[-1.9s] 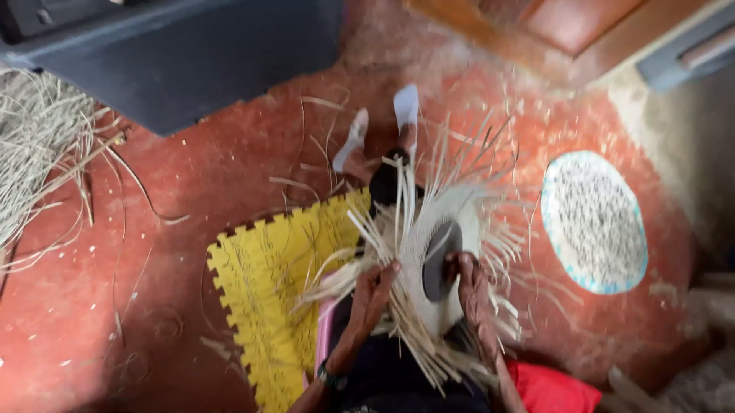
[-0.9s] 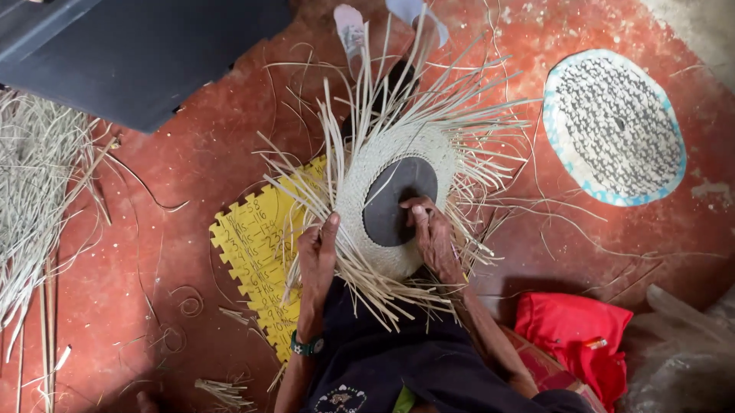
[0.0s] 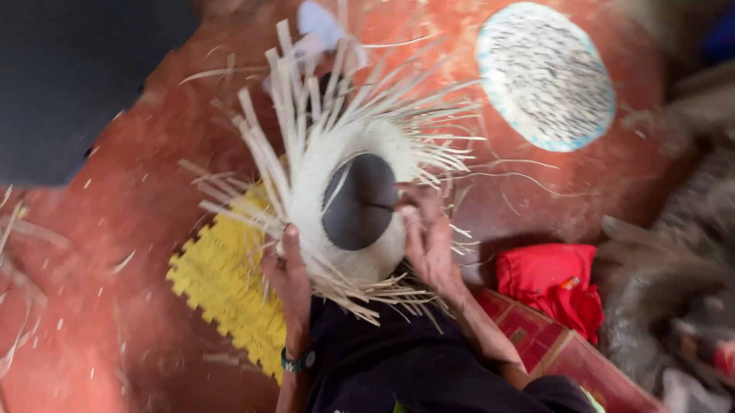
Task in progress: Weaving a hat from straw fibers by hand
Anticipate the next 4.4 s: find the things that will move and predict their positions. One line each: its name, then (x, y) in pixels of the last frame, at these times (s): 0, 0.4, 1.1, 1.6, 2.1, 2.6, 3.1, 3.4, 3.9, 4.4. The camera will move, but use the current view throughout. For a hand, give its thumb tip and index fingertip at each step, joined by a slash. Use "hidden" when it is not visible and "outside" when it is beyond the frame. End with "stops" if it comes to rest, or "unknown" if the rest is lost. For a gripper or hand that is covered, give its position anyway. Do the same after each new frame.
partly woven straw hat on a form with a dark disc: (357, 201) (367, 196) (364, 198) (358, 197) (357, 195) (352, 199) (342, 198) (348, 197) (353, 196) (327, 193)
left hand: (295, 238)/(277, 242) (300, 228)/(301, 261) (284, 226)/(294, 237) (347, 304)/(349, 279) (290, 269)/(279, 258) (209, 313)/(215, 306) (306, 266)/(268, 267) (306, 232)/(277, 239) (291, 225)/(302, 223) (282, 215)/(280, 222)
right hand: (408, 204)/(396, 193) (297, 312)/(317, 220) (335, 296)/(337, 253) (337, 295)/(335, 256) (327, 284)/(326, 255) (318, 287)/(320, 262) (326, 285)/(325, 263) (329, 284)/(326, 263) (354, 289)/(336, 268) (429, 186)/(429, 181)

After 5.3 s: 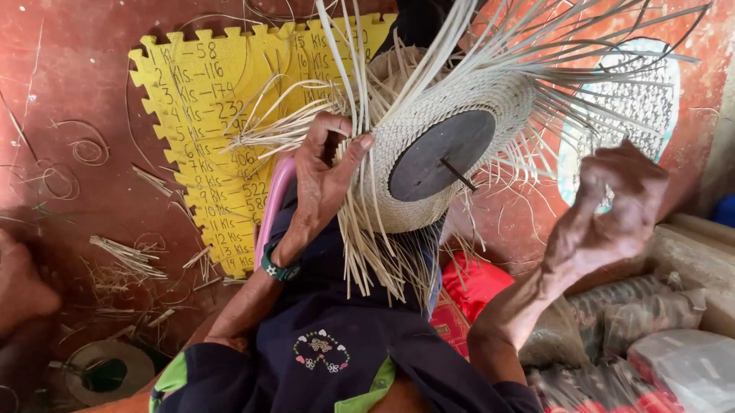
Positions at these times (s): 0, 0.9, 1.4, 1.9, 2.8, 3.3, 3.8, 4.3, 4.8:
partly woven straw hat on a form with a dark disc: (441, 151) (410, 148) (406, 147) (410, 147) (416, 157) (425, 157) (415, 154) (414, 156) (423, 151)
left hand: (367, 139)/(349, 140) (333, 140)/(333, 137) (342, 145)/(333, 130) (332, 138)/(341, 144) (334, 136)/(330, 149) (338, 139)/(330, 151) (333, 151)/(342, 148) (336, 155)/(346, 152) (341, 156)/(345, 159)
right hand: (599, 172)/(586, 168) (352, 149)/(346, 138) (359, 143)/(351, 142) (351, 145)/(353, 148) (505, 128)/(497, 140) (486, 164)/(556, 153) (352, 144)/(346, 135) (350, 138)/(342, 141) (372, 151)/(367, 137)

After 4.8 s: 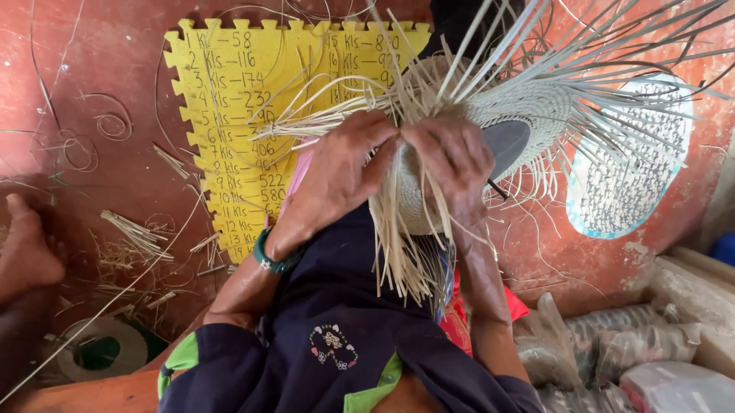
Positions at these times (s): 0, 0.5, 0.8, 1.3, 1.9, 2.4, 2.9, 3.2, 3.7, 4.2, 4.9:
partly woven straw hat on a form with a dark disc: (471, 149) (472, 148) (475, 150) (476, 147) (475, 151) (484, 156) (484, 154) (484, 153) (483, 158) stops
left hand: (392, 146)/(395, 149) (393, 145)/(400, 152) (411, 148)/(406, 151) (411, 132)/(402, 145) (408, 127)/(403, 138) (423, 129)/(417, 135) (430, 126)/(428, 121) (432, 131)/(404, 139) (418, 124)/(409, 139) (422, 129)/(412, 136) (414, 125)/(408, 133)
right hand: (419, 145)/(413, 132) (422, 158)/(404, 145) (428, 143)/(422, 134) (417, 153)/(409, 145) (422, 136)/(417, 135) (448, 121)/(447, 115) (455, 123)/(453, 123) (422, 162)/(431, 161) (400, 194)/(397, 187) (421, 236)/(418, 230) (443, 265)/(436, 263)

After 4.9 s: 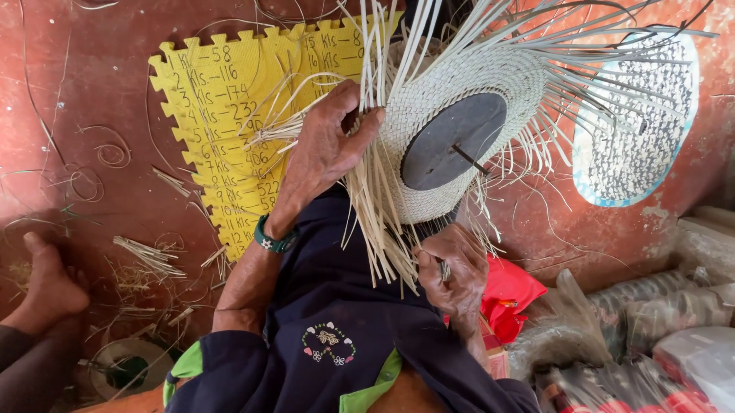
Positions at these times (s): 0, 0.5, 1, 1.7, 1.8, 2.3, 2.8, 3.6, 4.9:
left hand: (373, 112)/(368, 120) (379, 108)/(367, 117) (376, 119)/(367, 114) (367, 128)/(374, 124) (363, 128)/(373, 128) (365, 125)/(371, 124) (370, 130)/(373, 122) (367, 140)/(359, 135) (355, 131)/(362, 140)
right hand: (422, 249)/(416, 248) (398, 255)/(401, 261) (475, 391)/(467, 390) (388, 128)/(378, 101) (388, 132)/(382, 105) (390, 129)/(384, 123) (384, 136)/(378, 124) (291, 212)/(287, 202) (373, 121)/(366, 117)

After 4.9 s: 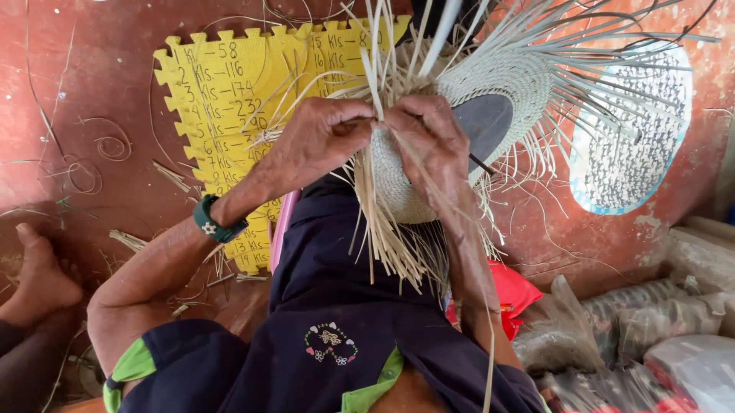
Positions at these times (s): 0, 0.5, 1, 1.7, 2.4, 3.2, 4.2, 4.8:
left hand: (372, 128)/(379, 137) (362, 123)/(382, 128) (374, 120)/(382, 123) (379, 117)/(373, 124) (372, 110)/(373, 118) (382, 111)/(383, 116) (388, 114)/(382, 111) (383, 110)/(378, 109)
right hand: (390, 119)/(384, 115) (389, 117)/(383, 119) (374, 133)/(377, 121) (387, 141)/(382, 125) (402, 139)/(402, 122) (393, 106)/(403, 95) (406, 101)/(402, 96) (407, 96)/(408, 81)

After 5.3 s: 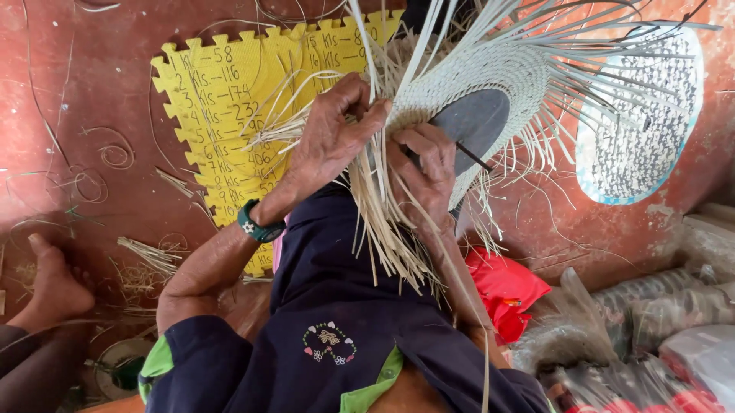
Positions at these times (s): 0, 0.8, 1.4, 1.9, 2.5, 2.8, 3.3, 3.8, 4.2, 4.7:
left hand: (385, 106)/(357, 120) (380, 111)/(380, 105) (387, 112)/(346, 109) (365, 114)/(354, 132) (356, 111)/(363, 120) (357, 112)/(366, 123) (355, 114)/(358, 126) (364, 106)/(369, 113) (362, 108)/(367, 109) (371, 105)/(372, 109)
right hand: (379, 145)/(384, 140) (399, 117)/(392, 109) (401, 115)/(405, 101) (383, 121)/(392, 103) (384, 112)/(378, 103) (378, 109)/(377, 99) (373, 105)/(375, 96) (369, 122)/(374, 109) (384, 102)/(393, 86) (391, 89)/(393, 86)

